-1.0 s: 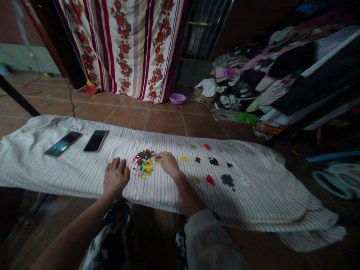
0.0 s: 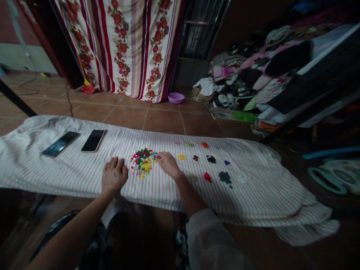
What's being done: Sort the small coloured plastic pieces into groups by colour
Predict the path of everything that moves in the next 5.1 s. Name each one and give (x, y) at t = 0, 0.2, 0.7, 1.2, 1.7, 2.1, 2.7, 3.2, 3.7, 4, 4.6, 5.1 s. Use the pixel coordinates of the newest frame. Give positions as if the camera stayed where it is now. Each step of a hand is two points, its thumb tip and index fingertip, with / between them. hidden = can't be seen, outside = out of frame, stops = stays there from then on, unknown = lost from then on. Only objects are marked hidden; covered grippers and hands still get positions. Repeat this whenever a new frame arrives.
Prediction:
light blue plastic piece: (156, 157) (158, 156) (171, 158) (205, 147) (212, 148) (214, 148) (218, 149) (218, 149) (218, 149) (218, 149) (218, 149) hidden
light blue plastic piece: hidden hidden hidden hidden hidden hidden hidden (155, 157) (158, 155) (174, 154) (230, 149) (216, 148)
right hand: (160, 159)/(155, 158) (161, 159)/(156, 157) (173, 158)/(170, 158) (206, 151)/(201, 147) (209, 148)/(207, 147) (209, 150)/(204, 147) (164, 159)/(159, 158) (160, 159)/(153, 158) (161, 158)/(157, 157) (175, 156)/(172, 155) (231, 152)/(226, 149) (219, 150)/(213, 148)

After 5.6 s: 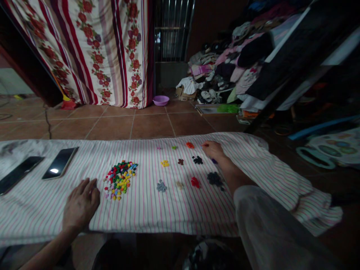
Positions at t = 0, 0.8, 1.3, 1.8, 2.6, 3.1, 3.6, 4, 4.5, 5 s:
light purple plastic piece: hidden hidden hidden hidden (132, 161) (157, 148) (162, 145) stops

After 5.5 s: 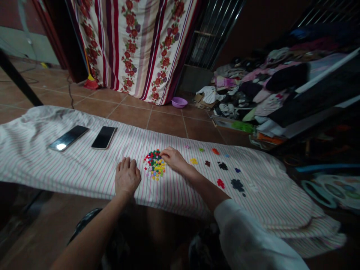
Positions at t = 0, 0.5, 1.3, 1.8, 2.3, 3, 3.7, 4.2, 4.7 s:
light purple plastic piece: hidden hidden (157, 154) (164, 153) (192, 145) (188, 146) (187, 147) (187, 146) hidden
right hand: (163, 156)/(159, 157) (158, 157)/(156, 158) (157, 156)/(156, 156) (165, 153)/(164, 154) (193, 147)/(188, 145) (190, 149)/(186, 145) (189, 148)/(184, 146) (190, 149)/(185, 145) (173, 153)/(169, 152)

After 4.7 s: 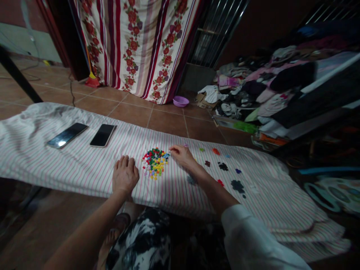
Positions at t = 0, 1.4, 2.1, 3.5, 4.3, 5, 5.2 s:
light purple plastic piece: hidden (147, 163) (160, 158) (187, 146) (187, 147) hidden hidden
right hand: (173, 152)/(168, 152) (148, 168)/(148, 168) (160, 160)/(160, 161) (190, 148)/(185, 145) (154, 174)/(150, 174) (151, 174)/(150, 174) (151, 174)/(150, 176)

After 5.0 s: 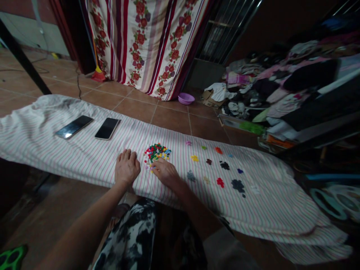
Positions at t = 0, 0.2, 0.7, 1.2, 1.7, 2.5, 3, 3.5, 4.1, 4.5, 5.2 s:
pile of mixed coloured plastic pieces: (157, 154) (157, 154) (157, 154) (157, 154) (157, 154) (157, 154) (157, 154) (157, 154) (156, 161) (158, 162) (163, 162)
light purple plastic piece: (147, 167) (147, 167) (150, 167) (154, 161) (170, 152) (192, 144) hidden hidden hidden hidden hidden
left hand: (136, 160)/(136, 154) (136, 160)/(137, 154) (135, 160)/(136, 154) (136, 160)/(136, 154) (136, 160)/(137, 154) (135, 160)/(136, 155) (136, 160)/(136, 154) (135, 160)/(136, 154) (136, 160)/(136, 155) (141, 165)/(140, 154) (154, 159)/(159, 153)
right hand: (153, 169)/(152, 169) (152, 169)/(151, 170) (153, 167)/(151, 170) (156, 163)/(153, 165) (172, 153)/(168, 151) (192, 146)/(189, 143) (183, 145)/(178, 143) (158, 148)/(154, 147) (171, 162)/(163, 156) (173, 164)/(169, 154) (168, 162)/(164, 152)

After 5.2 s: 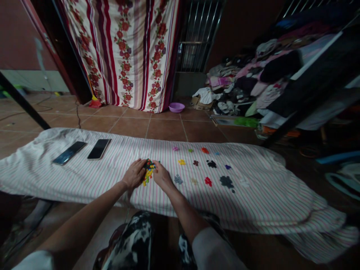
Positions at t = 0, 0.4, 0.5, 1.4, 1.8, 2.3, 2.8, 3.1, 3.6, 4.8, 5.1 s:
left hand: (142, 169)/(147, 162) (143, 181)/(148, 171) (141, 182)/(146, 171) (138, 180)/(143, 169) (131, 176)/(133, 168) (131, 177)/(133, 172) (131, 176)/(132, 168) stops
right hand: (155, 170)/(151, 161) (156, 171)/(152, 163) (157, 171)/(152, 163) (163, 168)/(157, 164) (172, 159)/(168, 153) (160, 165)/(155, 163) (163, 162)/(159, 162) (175, 158)/(169, 155) (176, 156)/(171, 152) (163, 163)/(158, 161) (155, 166)/(149, 164)

